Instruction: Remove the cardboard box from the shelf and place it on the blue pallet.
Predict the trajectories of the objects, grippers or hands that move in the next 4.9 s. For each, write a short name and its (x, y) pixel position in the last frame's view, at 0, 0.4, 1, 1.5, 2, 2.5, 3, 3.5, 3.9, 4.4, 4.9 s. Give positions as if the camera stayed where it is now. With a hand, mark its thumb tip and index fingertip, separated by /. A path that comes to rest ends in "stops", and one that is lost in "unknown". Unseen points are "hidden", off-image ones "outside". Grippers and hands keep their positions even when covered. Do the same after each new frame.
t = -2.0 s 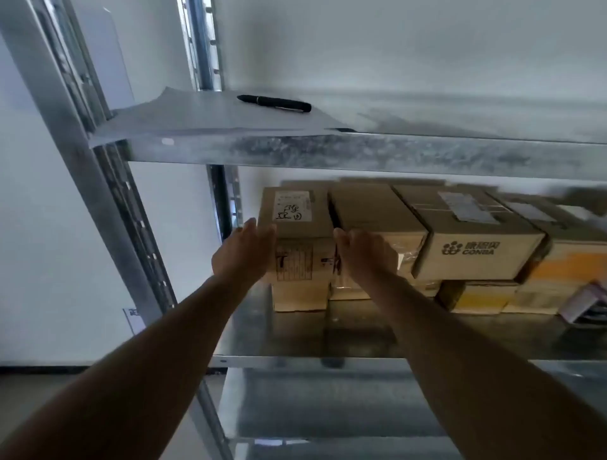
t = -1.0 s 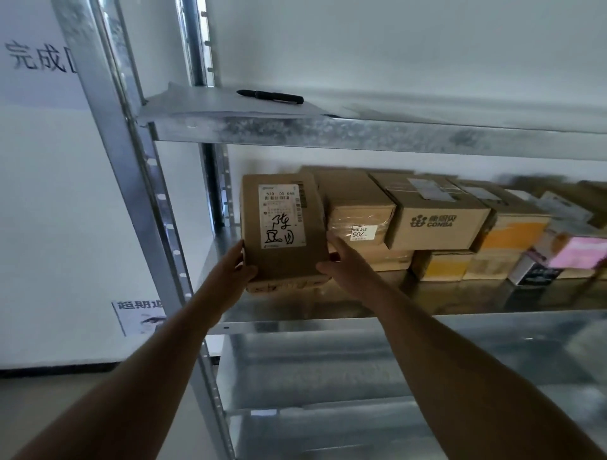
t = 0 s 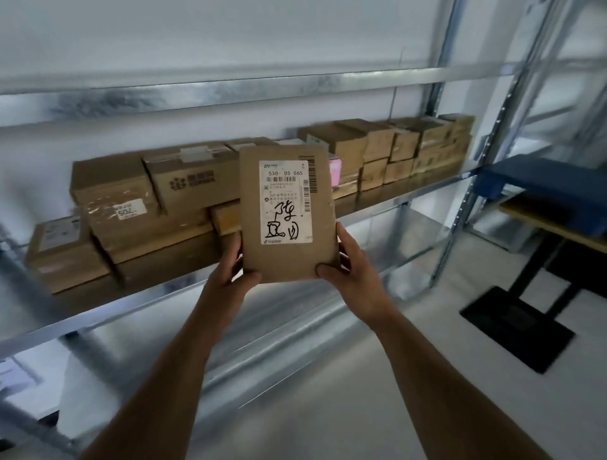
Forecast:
cardboard box with handwritten label: (288, 213) (412, 182) (491, 140) (551, 136) (575, 139) (555, 137) (538, 141) (537, 143) (537, 142) (541, 144) (541, 144)
left hand: (262, 271)/(249, 222) (379, 227)/(373, 192) (457, 167)/(458, 148) (518, 156)/(522, 142) (554, 145)/(553, 138) (535, 142)/(534, 139) (521, 141)/(518, 143) (525, 134)/(512, 147) (523, 136)/(503, 146) (517, 153)/(509, 149) (486, 160)/(471, 155)
right hand: (318, 267)/(328, 219) (430, 237)/(453, 198) (496, 181)/(518, 160) (552, 162)/(578, 148) (579, 161)/(597, 154) (561, 149)/(574, 145) (542, 149)/(557, 148) (536, 160)/(554, 153) (535, 159)/(551, 158) (550, 156)/(554, 152) (507, 158)/(505, 153)

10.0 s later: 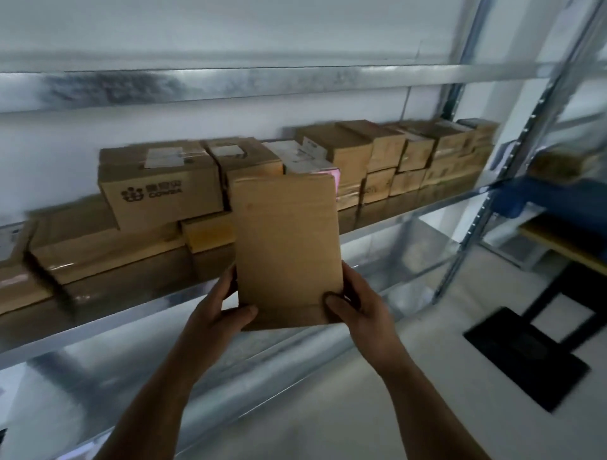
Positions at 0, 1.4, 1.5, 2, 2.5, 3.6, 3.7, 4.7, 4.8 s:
plain cardboard box with 705 sticker: (287, 251) outside outside outside outside outside outside outside outside
left hand: (254, 307)/(243, 256) outside outside outside outside/(606, 157) (602, 163)/(601, 156) (602, 161)/(602, 155) (527, 182)/(516, 172) (516, 184)/(504, 174)
right hand: (327, 294)/(331, 260) outside outside outside outside outside outside (536, 180)/(534, 172) (521, 189)/(522, 178)

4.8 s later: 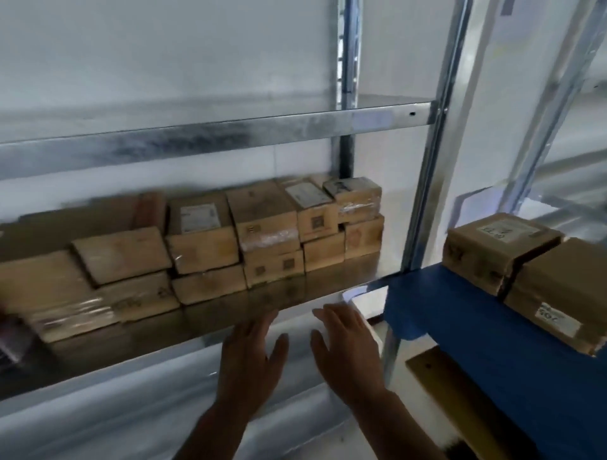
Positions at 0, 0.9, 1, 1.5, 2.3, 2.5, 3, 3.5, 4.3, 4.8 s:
left hand: (287, 334)/(279, 309) outside outside outside outside outside outside outside outside outside
right hand: (306, 340)/(311, 319) outside outside outside outside outside outside outside outside outside

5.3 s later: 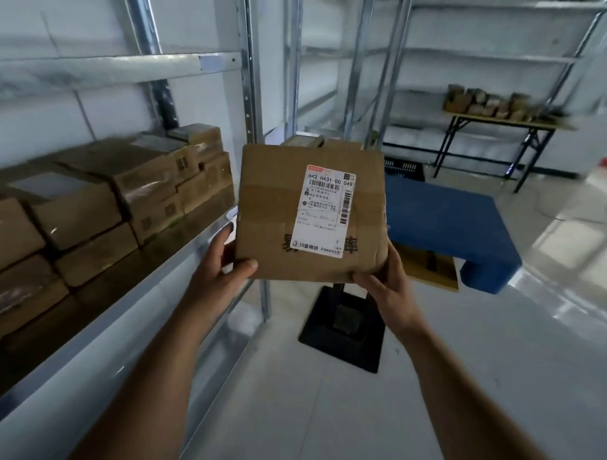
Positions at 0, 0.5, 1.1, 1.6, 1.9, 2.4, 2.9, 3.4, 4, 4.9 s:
CONBA cardboard box: (312, 213) (395, 179) (414, 166) (393, 167) stops
left hand: (256, 255)/(242, 217) (355, 191)/(351, 179) (387, 162)/(376, 155) (365, 160)/(361, 155) (361, 158)/(359, 153) (368, 150)/(365, 138) (352, 160)/(343, 151) (299, 193)/(278, 187) (92, 377)/(28, 373) unknown
right hand: (353, 276)/(372, 232) (418, 213)/(435, 194) (434, 179)/(441, 175) (413, 172)/(421, 172) (410, 172)/(418, 171) (412, 164)/(422, 162) (374, 165)/(371, 163) (316, 188)/(312, 187) (134, 350)/(130, 334) outside

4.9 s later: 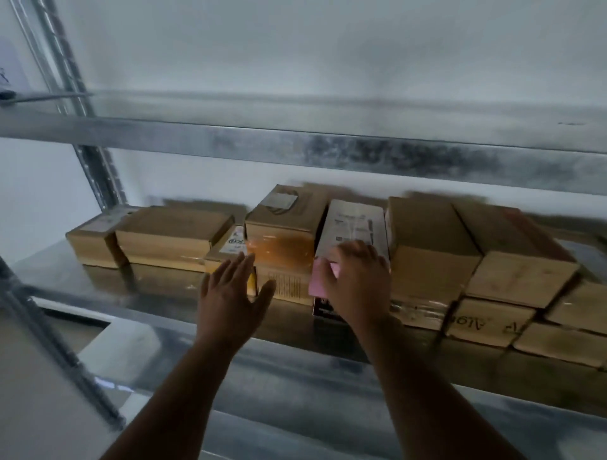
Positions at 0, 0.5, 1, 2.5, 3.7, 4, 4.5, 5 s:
printed cardboard box with orange tape: (285, 226) (285, 224) (262, 225) outside hidden hidden hidden hidden
left hand: (274, 281)/(253, 251) (248, 212)/(247, 224) (228, 215)/(234, 222) outside unknown
right hand: (323, 259)/(333, 257) (310, 217)/(327, 230) (271, 225)/(284, 224) outside unknown

